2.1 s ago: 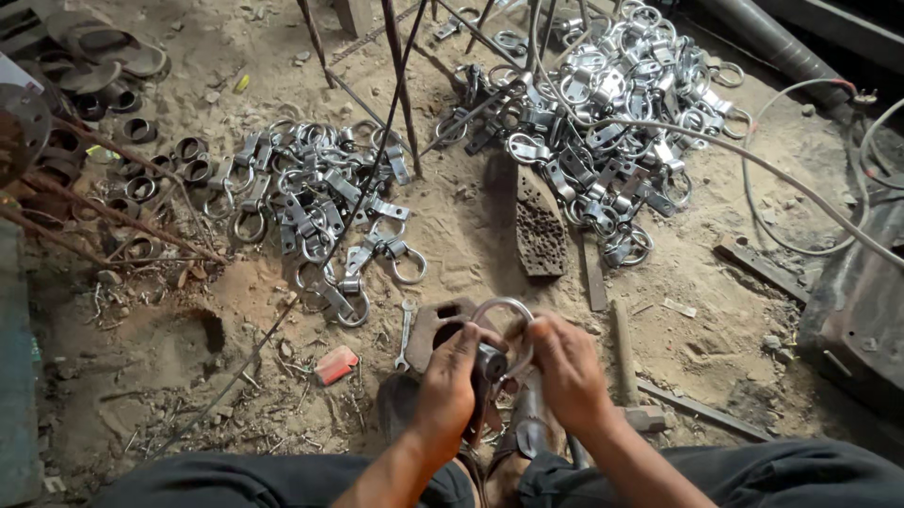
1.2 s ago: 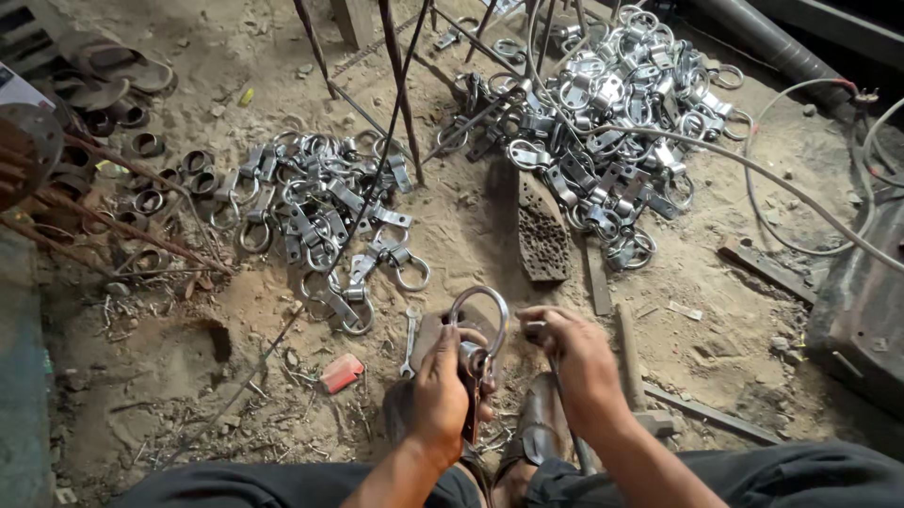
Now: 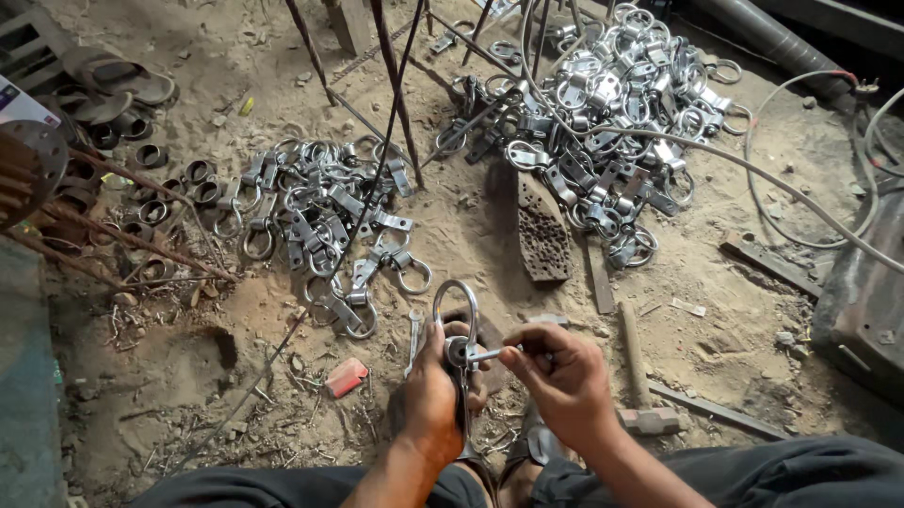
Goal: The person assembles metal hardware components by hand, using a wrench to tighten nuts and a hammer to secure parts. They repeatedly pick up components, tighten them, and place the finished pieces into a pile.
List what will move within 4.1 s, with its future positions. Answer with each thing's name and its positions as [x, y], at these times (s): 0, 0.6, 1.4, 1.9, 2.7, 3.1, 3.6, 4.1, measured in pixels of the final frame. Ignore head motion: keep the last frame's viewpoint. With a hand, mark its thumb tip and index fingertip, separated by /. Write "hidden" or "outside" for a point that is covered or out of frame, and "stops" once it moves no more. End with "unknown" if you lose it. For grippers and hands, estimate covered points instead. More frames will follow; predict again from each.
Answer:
steel shackle ring with bracket: [458, 344] [454, 340] [455, 336] [464, 330] [477, 336] [483, 340] [486, 334] [486, 333]
steel bolt: [486, 354] [487, 352] [484, 352] [504, 335] [513, 338] [520, 337] [515, 335] hidden
left hand: [430, 326]/[463, 332] [425, 324]/[463, 327] [426, 325]/[457, 322] [436, 324]/[466, 312] [447, 330]/[474, 323] [450, 332]/[480, 327] [464, 335]/[485, 327] [470, 332]/[493, 328]
right hand: [502, 354]/[509, 349] [503, 360]/[508, 349] [494, 369]/[497, 354] [522, 339]/[522, 328] [534, 332]/[533, 338] [526, 347]/[534, 338] [481, 392]/[518, 336] [499, 380]/[507, 336]

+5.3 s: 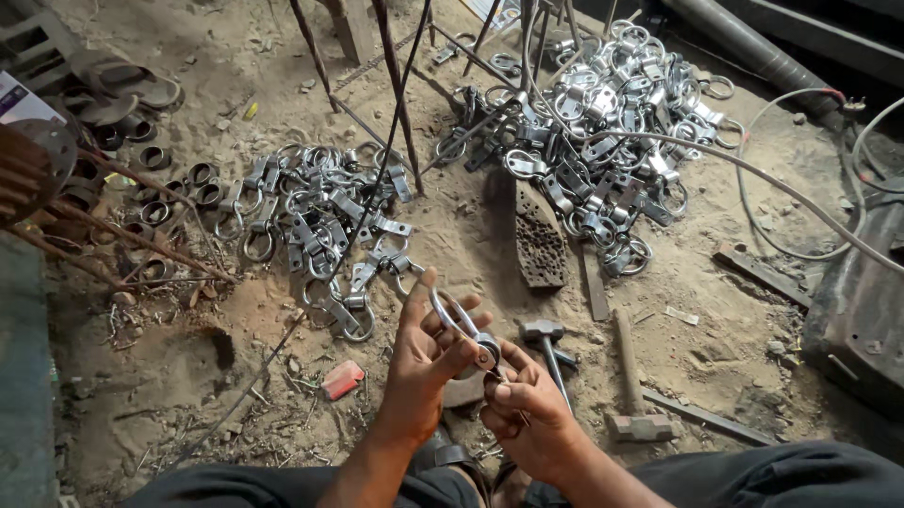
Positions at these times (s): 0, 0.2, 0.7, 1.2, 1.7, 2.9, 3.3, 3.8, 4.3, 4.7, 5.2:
steel shackle ring with bracket: [477, 344] [473, 349] [470, 337] [455, 342] [454, 343] [464, 344] [464, 343] [460, 345] [460, 350] [400, 318] [301, 299]
small steel nut: hidden hidden hidden hidden [488, 354] [483, 362] [478, 361] [478, 362] [473, 372] [414, 329] [322, 306]
left hand: [471, 345]/[433, 277] [480, 352]/[446, 281] [474, 341]/[484, 338] [443, 324]/[456, 330] [447, 324]/[454, 331] [457, 328]/[456, 336] [457, 329]/[457, 338] [454, 334]/[434, 332] [458, 339]/[454, 339] [392, 304]/[399, 310] [280, 288]/[296, 285]
right hand: [501, 390]/[488, 342] [502, 397]/[481, 352] [495, 384]/[472, 357] [511, 356]/[501, 333] [498, 359]/[489, 345] [495, 357]/[485, 368] [506, 359]/[483, 384] [478, 373]/[482, 389] [478, 372]/[479, 384] [505, 339]/[495, 359] [505, 341]/[502, 352]

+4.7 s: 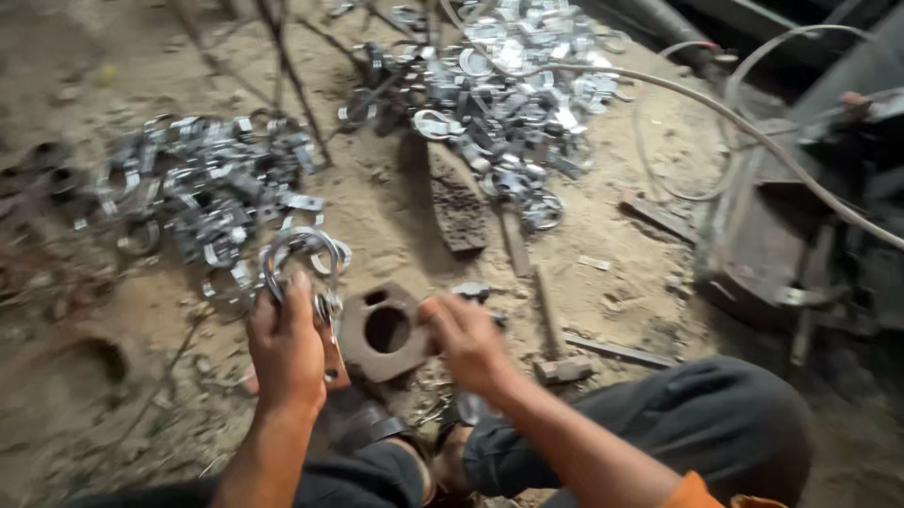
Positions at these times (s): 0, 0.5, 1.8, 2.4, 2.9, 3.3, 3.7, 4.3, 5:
steel shackle ring with bracket: [314, 294] [187, 285] [212, 297] [226, 292] [241, 280] [270, 284] [316, 295] [321, 316] [329, 323]
small open-end wrench: [297, 311] [297, 311] hidden hidden hidden [371, 206] [333, 355] [269, 325] [288, 342]
small steel nut: [331, 303] [215, 290] [234, 298] [246, 294] [262, 282] [293, 288] [338, 301] [335, 323] [343, 332]
left hand: [301, 279]/[311, 286] [156, 275]/[178, 271] [186, 290]/[206, 286] [201, 283]/[221, 283] [213, 268]/[236, 276] [243, 272]/[262, 284] [293, 271]/[309, 278] [302, 287]/[326, 302] [311, 300]/[319, 304]
right hand: [427, 301]/[420, 322] [428, 303]/[427, 315] [323, 294]/[318, 283] [297, 299]/[307, 285] [290, 269]/[289, 258] [438, 242]/[425, 232] [431, 315]/[424, 329] [391, 338]/[409, 343] [388, 351]/[398, 371]

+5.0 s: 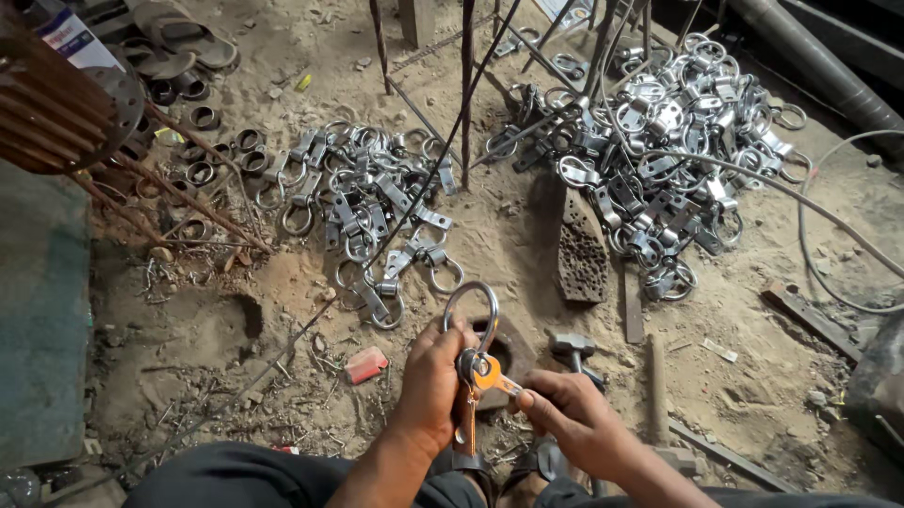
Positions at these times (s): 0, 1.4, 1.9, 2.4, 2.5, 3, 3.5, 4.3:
steel shackle ring with bracket: [469, 353] [456, 340] [486, 370] [475, 346] [467, 333] [485, 369] [475, 339] [483, 369]
small open-end wrench: [511, 388] [516, 376] [530, 395] [505, 426] [515, 400] [529, 399] [505, 410] [518, 404]
small steel nut: [480, 365] [466, 352] [493, 386] stops
left hand: [457, 327]/[465, 333] [453, 326]/[449, 319] [490, 351]/[490, 338] [466, 341]/[457, 354] [458, 331]/[447, 344] [486, 353]/[479, 347] [468, 341]/[459, 351] [476, 338]/[481, 341]
right hand: [518, 396]/[519, 417] [541, 414]/[528, 386] [547, 403]/[558, 418] [514, 432]/[498, 464] [528, 419]/[508, 444] [546, 408]/[553, 436] [519, 434]/[517, 481] [521, 411]/[543, 448]

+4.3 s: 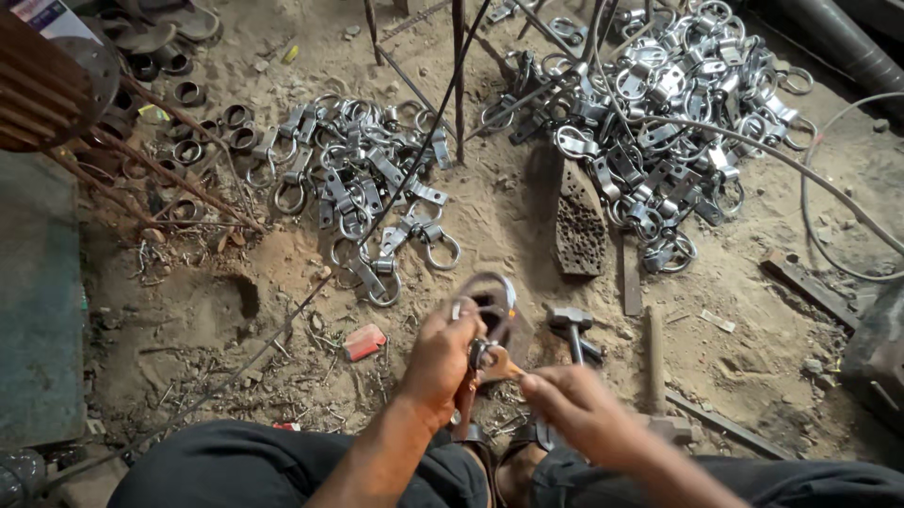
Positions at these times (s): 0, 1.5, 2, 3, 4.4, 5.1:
steel shackle ring with bracket: [480, 339] [475, 315] [476, 334] [460, 322] [485, 347] [475, 334]
small steel nut: [486, 357] hidden [487, 356] [471, 337] [491, 364] [486, 352]
left hand: [472, 308]/[478, 312] [469, 309]/[472, 314] [470, 306]/[471, 314] [456, 302]/[447, 314] [480, 320]/[479, 322] [464, 303]/[468, 314]
right hand: [518, 379]/[540, 414] [515, 400]/[522, 449] [537, 374]/[565, 392] [535, 378]/[557, 408] [531, 380]/[568, 406] [521, 385]/[534, 431]

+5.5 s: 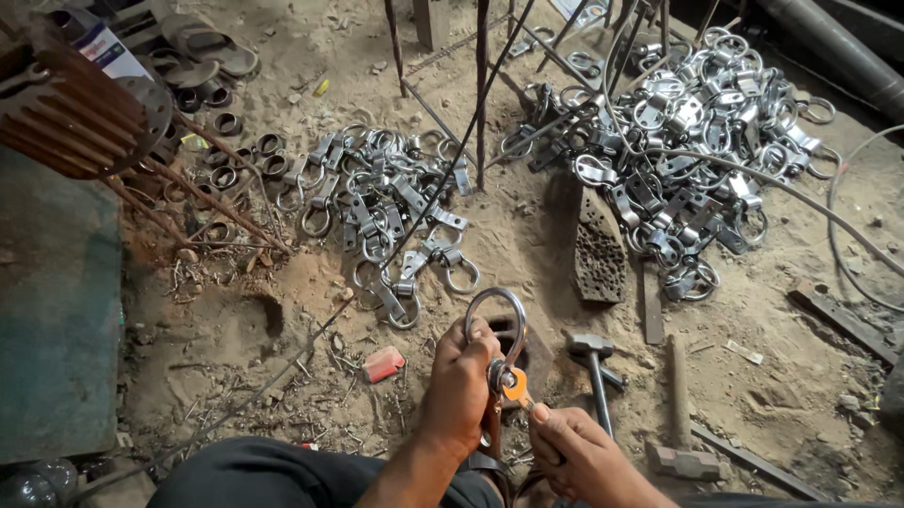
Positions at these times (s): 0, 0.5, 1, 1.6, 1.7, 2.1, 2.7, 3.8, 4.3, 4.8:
steel shackle ring with bracket: [496, 358] [491, 355] [485, 351] [485, 346] [487, 346] [493, 339] [488, 358] [480, 350] [463, 357] [412, 313]
small open-end wrench: [527, 404] [526, 396] [526, 393] [518, 402] [519, 403] [518, 398] [533, 394] [530, 392] [498, 402] hidden
left hand: [488, 335]/[489, 341] [482, 330]/[483, 341] [476, 334]/[485, 336] [473, 337]/[477, 342] [474, 337]/[474, 343] [479, 331]/[471, 348] [478, 327]/[483, 341] [473, 327]/[472, 335] [464, 353]/[463, 345] [468, 332]/[464, 325]
right hand: [541, 410]/[557, 459] [531, 411]/[527, 431] [533, 409]/[533, 423] [528, 420]/[526, 454] [529, 421]/[528, 457] [537, 419]/[539, 461] [537, 409]/[565, 426] [536, 409]/[558, 433] [504, 428]/[499, 441] unknown

